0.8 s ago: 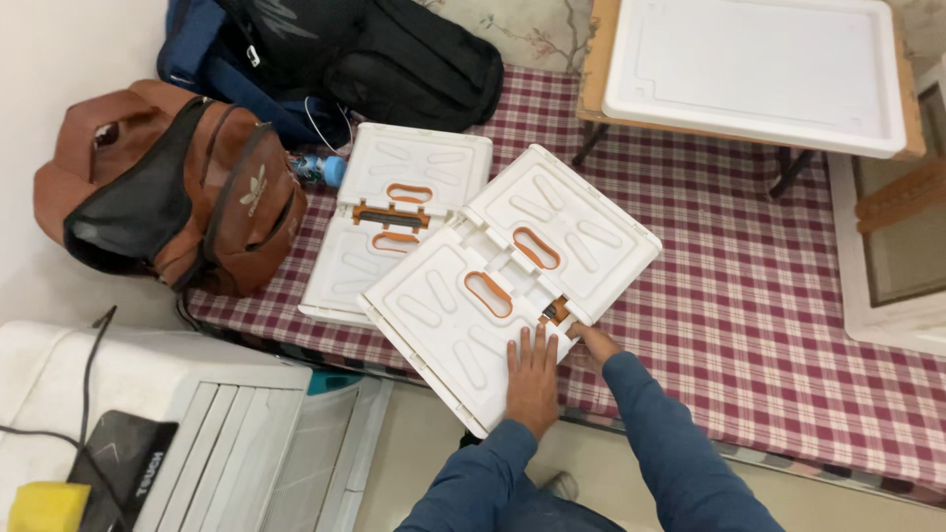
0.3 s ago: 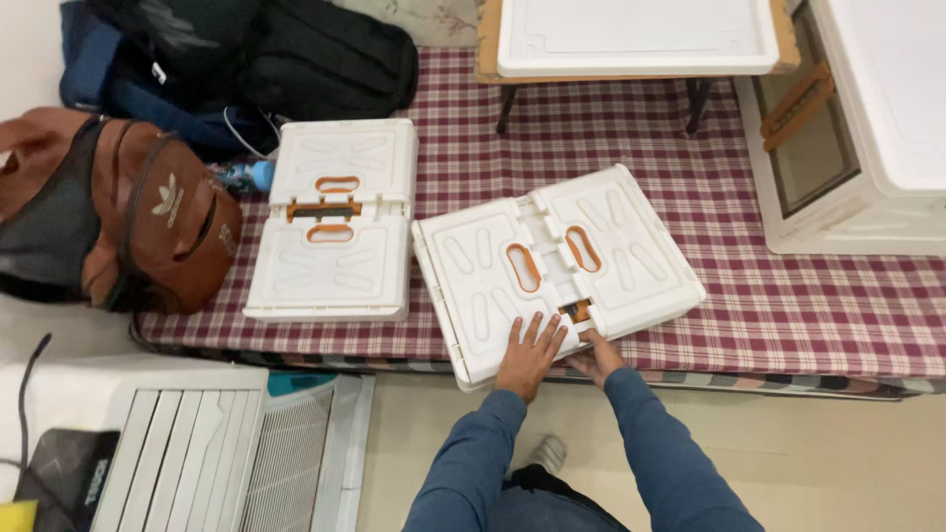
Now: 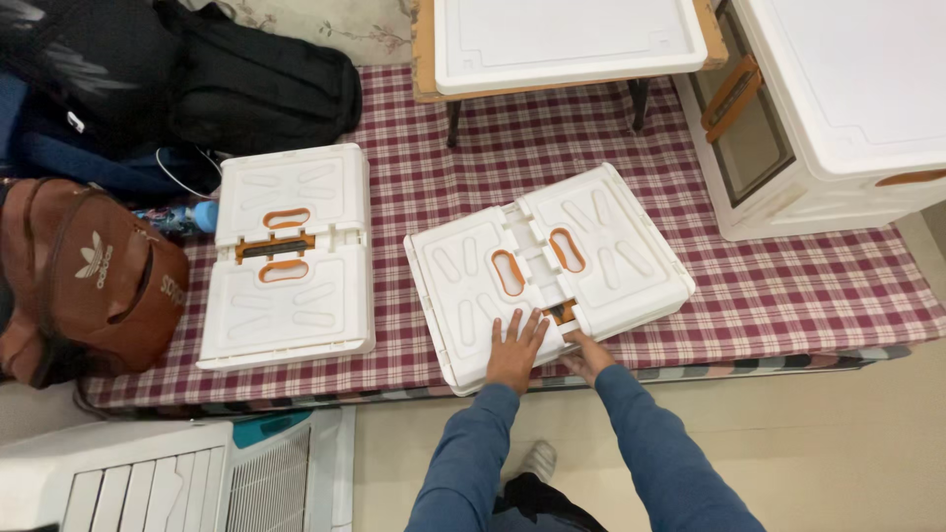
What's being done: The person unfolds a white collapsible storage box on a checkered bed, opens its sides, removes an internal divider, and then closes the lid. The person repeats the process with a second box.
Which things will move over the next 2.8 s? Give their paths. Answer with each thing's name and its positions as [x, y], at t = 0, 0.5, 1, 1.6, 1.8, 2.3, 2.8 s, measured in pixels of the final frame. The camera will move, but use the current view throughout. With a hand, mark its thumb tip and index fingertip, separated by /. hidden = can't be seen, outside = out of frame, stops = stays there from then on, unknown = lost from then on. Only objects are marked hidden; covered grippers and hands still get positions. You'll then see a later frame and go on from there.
white collapsible storage box with orange handles: [544, 272] [549, 238] [544, 233] [539, 225] [539, 226] [522, 221] [509, 232]
left hand: [522, 369]/[546, 318] [494, 318]/[536, 284] [489, 316]/[527, 280] [478, 309]/[484, 279] [479, 310]/[483, 278] [482, 301]/[467, 266] [396, 278]/[392, 259]
right hand: [566, 334]/[564, 330] [550, 305]/[549, 306] [545, 301]/[546, 305] [526, 296]/[554, 286] [519, 285]/[541, 275] [502, 253]/[509, 257] [401, 254]/[414, 250]

